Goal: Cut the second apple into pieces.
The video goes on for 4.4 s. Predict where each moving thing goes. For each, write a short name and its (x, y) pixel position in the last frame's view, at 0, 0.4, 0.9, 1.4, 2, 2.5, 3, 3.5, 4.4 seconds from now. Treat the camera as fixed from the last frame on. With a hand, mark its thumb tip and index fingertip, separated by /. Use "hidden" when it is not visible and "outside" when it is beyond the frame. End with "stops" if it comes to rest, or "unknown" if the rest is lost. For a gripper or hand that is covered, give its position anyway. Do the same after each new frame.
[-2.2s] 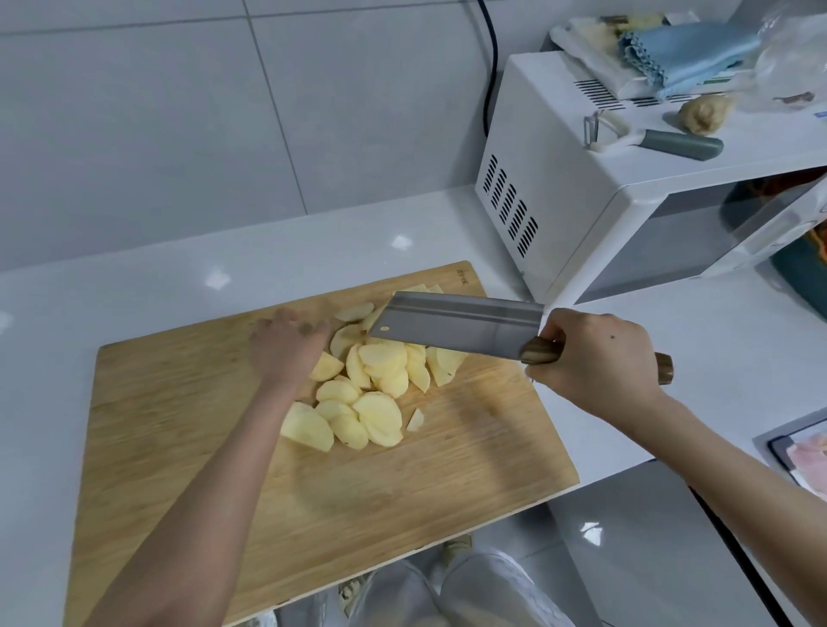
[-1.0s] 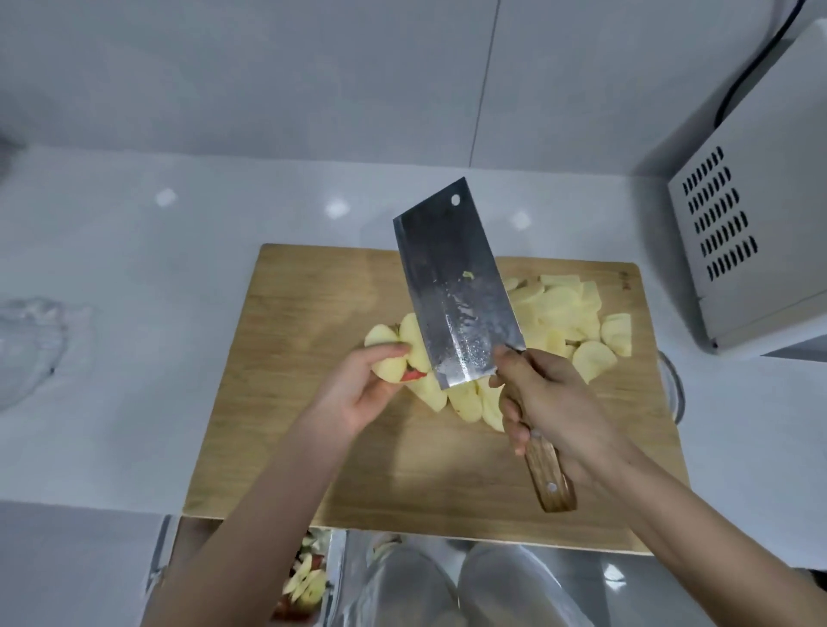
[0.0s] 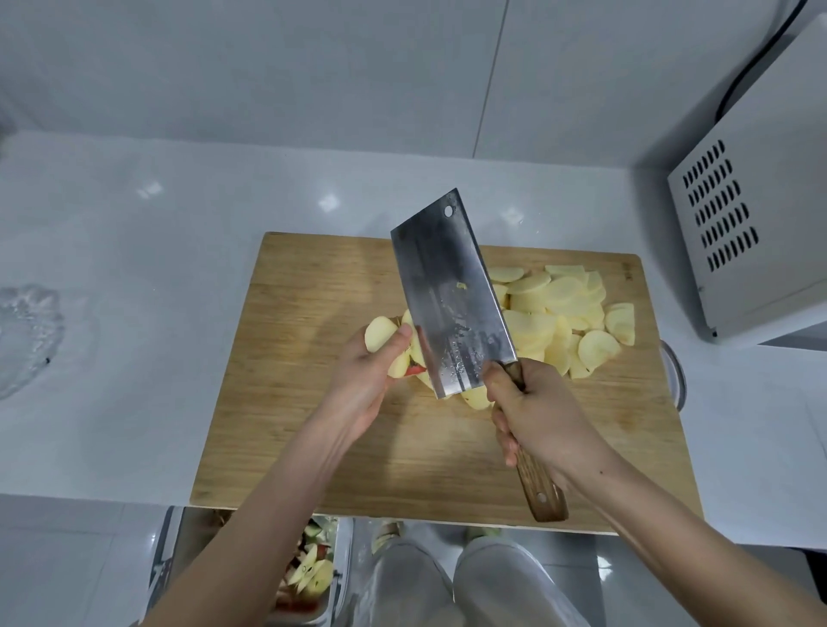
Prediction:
steel cleaver with wooden handle: (461, 321) (468, 326) (474, 336) (491, 338) (536, 303) (407, 343) (412, 349) (409, 344) (408, 332)
peeled apple half: (393, 344) (400, 342) (410, 345) (425, 354) (379, 344) (394, 327) (399, 336) stops
left hand: (409, 326)/(409, 324) (419, 327)/(416, 322) (433, 333)/(430, 328) (434, 330)/(445, 329) (371, 305)/(418, 324) (414, 348)/(414, 298) (431, 359)/(411, 306) (431, 358)/(429, 309) (424, 354)/(425, 305)
right hand: (480, 363)/(493, 397) (487, 366)/(503, 401) (490, 381)/(507, 413) (509, 379)/(524, 413) (552, 330)/(569, 368) (493, 408)/(511, 416) (496, 406)/(517, 416) (492, 409)/(512, 420) (477, 401)/(501, 419)

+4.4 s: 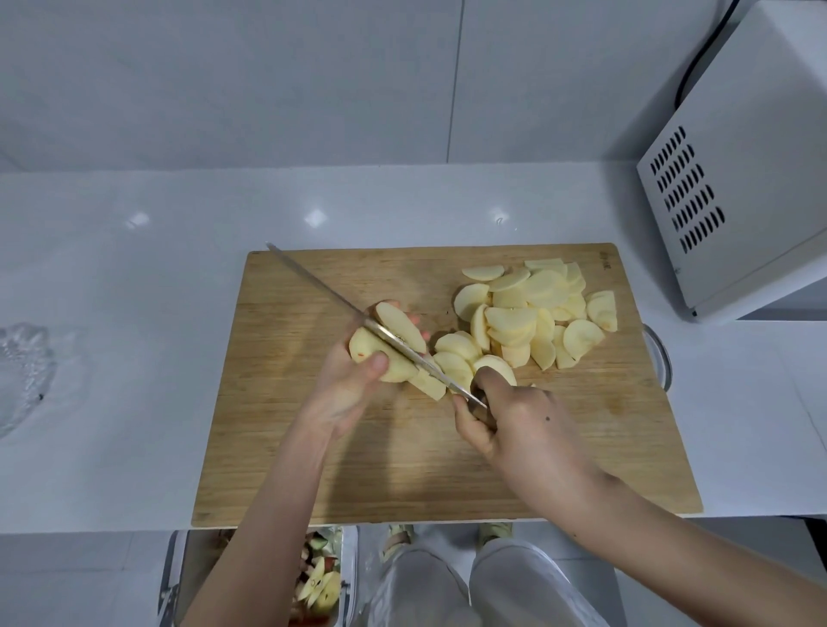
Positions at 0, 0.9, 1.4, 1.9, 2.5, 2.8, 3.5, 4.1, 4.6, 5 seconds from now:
steel cleaver with wooden handle: (388, 336) (360, 342) (313, 399) (335, 370) (374, 366) (388, 380) (472, 337) (430, 364) (430, 357) (427, 366)
peeled apple half: (386, 344) (313, 390) (244, 417) (255, 446) (296, 426) (337, 397) (398, 369) (415, 390) stops
pile of apple slices: (512, 326) (512, 326) (512, 326) (512, 326) (512, 326) (512, 326) (528, 316) (523, 323) stops
left hand: (403, 356)/(406, 309) (323, 408)/(328, 362) (250, 401)/(269, 393) (254, 422)/(281, 413) (333, 441)/(320, 392) (369, 420)/(331, 359) (431, 379)/(365, 343) (411, 416)/(411, 383) (411, 416)/(411, 384) (420, 403)/(412, 379)
right hand: (459, 397)/(485, 413) (400, 391)/(427, 417) (356, 431)/(383, 454) (368, 400)/(384, 421) (405, 400)/(422, 423) (415, 412)/(424, 435) (494, 379)/(509, 399) (466, 402)/(487, 414) (461, 394)/(480, 408) (468, 404)/(490, 415)

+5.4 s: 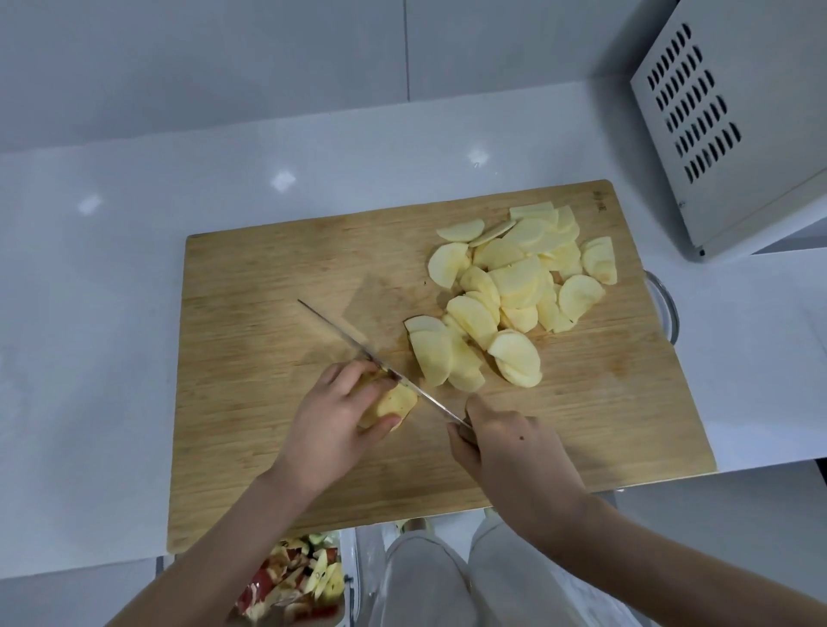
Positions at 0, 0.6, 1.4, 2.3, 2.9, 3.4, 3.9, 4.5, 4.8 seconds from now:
steel cleaver with wooden handle: (394, 374) (394, 369) (385, 361) (401, 352) (385, 359) (383, 364) (429, 329) (434, 337) (418, 336)
peeled apple half: (393, 401) (392, 402) (393, 405) (394, 398) (394, 402) (395, 400) (413, 378) (425, 370) (422, 370)
left hand: (396, 413)/(389, 382) (393, 420)/(384, 392) (393, 417)/(384, 392) (396, 411)/(386, 385) (397, 411)/(385, 386) (396, 412)/(384, 384) (413, 389)/(402, 368) (417, 386)/(409, 359) (420, 383)/(411, 360)
right hand: (445, 415)/(467, 425) (449, 414)/(480, 432) (430, 396)/(453, 413) (448, 396)/(472, 412) (433, 403)/(455, 414) (438, 407)/(467, 424) (471, 369)/(495, 380) (483, 380)/(511, 391) (465, 376)/(489, 387)

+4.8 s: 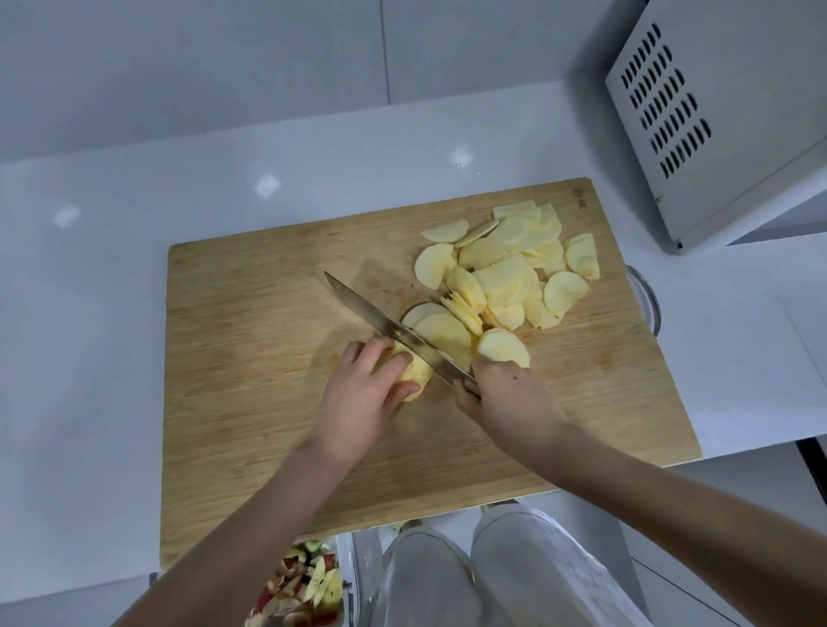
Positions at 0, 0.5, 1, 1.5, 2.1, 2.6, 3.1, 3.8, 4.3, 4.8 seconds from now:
steel cleaver with wooden handle: (407, 337) (415, 342) (416, 337) (414, 342) (386, 352) (392, 351) (381, 349) (380, 354) (372, 365) (382, 354)
peeled apple half: (412, 371) (415, 373) (412, 374) (414, 374) (398, 387) (392, 384) (390, 386) (389, 386) (383, 395) (385, 396)
left hand: (411, 384)/(401, 361) (410, 383)/(399, 361) (413, 378)/(400, 360) (413, 379)/(399, 360) (403, 394)/(387, 371) (402, 401)/(372, 383) (401, 402)/(370, 383) (387, 405)/(364, 395) (404, 408)/(366, 381) (397, 412)/(361, 391)
right hand: (454, 375)/(479, 385) (472, 385)/(496, 393) (463, 378)/(487, 390) (463, 381)/(501, 397) (433, 387)/(462, 405) (446, 395)/(476, 406) (430, 388)/(454, 398) (429, 394)/(460, 403) (426, 403)/(455, 412) (434, 397)/(460, 410)

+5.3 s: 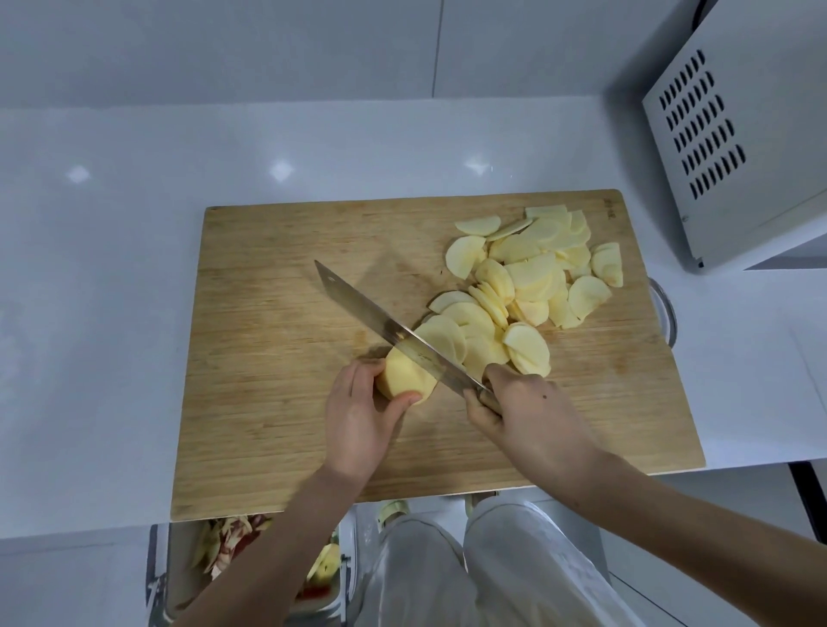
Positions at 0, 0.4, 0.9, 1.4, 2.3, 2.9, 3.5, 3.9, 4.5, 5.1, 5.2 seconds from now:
steel cleaver with wooden handle: (404, 340) (399, 341) (411, 335) (404, 348) (398, 349) (405, 351) (393, 362) (400, 354) (392, 360) stops
peeled apple half: (407, 375) (407, 375) (406, 377) (406, 376) (403, 378) (402, 384) (400, 384) stops
left hand: (417, 389)/(381, 372) (418, 385)/(382, 370) (415, 395)/(382, 373) (419, 387)/(381, 373) (418, 385)/(380, 374) (402, 397)/(375, 365) stops
right hand: (462, 385)/(488, 395) (449, 379)/(478, 391) (461, 384)/(490, 403) (461, 390)/(487, 400) (448, 390)/(473, 402) (463, 400)/(495, 418) (448, 404)/(473, 412) (454, 403)/(480, 419) (444, 402)/(471, 412) (451, 407)/(479, 420) (449, 406)/(477, 419)

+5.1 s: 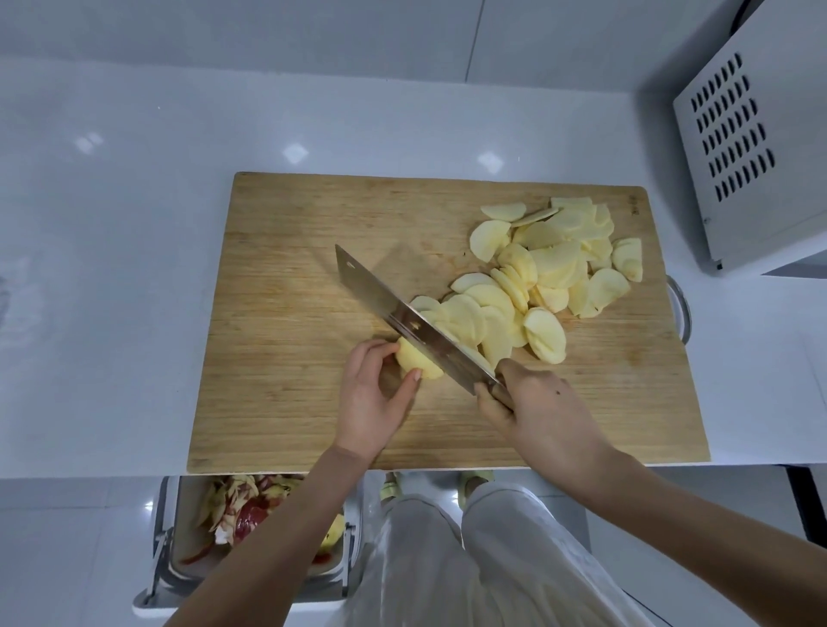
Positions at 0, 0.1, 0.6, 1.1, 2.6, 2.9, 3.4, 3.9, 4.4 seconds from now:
steel cleaver with wooden handle: (420, 331) (419, 334) (413, 332) (416, 333) (407, 341) (408, 340) (463, 304) (496, 297) (572, 307)
peeled apple half: (416, 361) (417, 361) (415, 360) (414, 362) (409, 363) (407, 363) (416, 343) stops
left hand: (417, 368)/(397, 348) (418, 368)/(397, 348) (417, 366)/(397, 348) (416, 367)/(394, 349) (406, 362)/(399, 361) (401, 365)/(398, 359) (366, 311)/(364, 311) (542, 290)/(537, 261) (480, 269)/(479, 257)
right hand: (473, 379)/(501, 393) (471, 379)/(498, 393) (461, 377)/(482, 390) (467, 381)/(494, 394) (457, 382)/(472, 387) (456, 384)/(472, 394) (537, 376)/(543, 358) (562, 393)/(573, 360) (629, 396)/(646, 364)

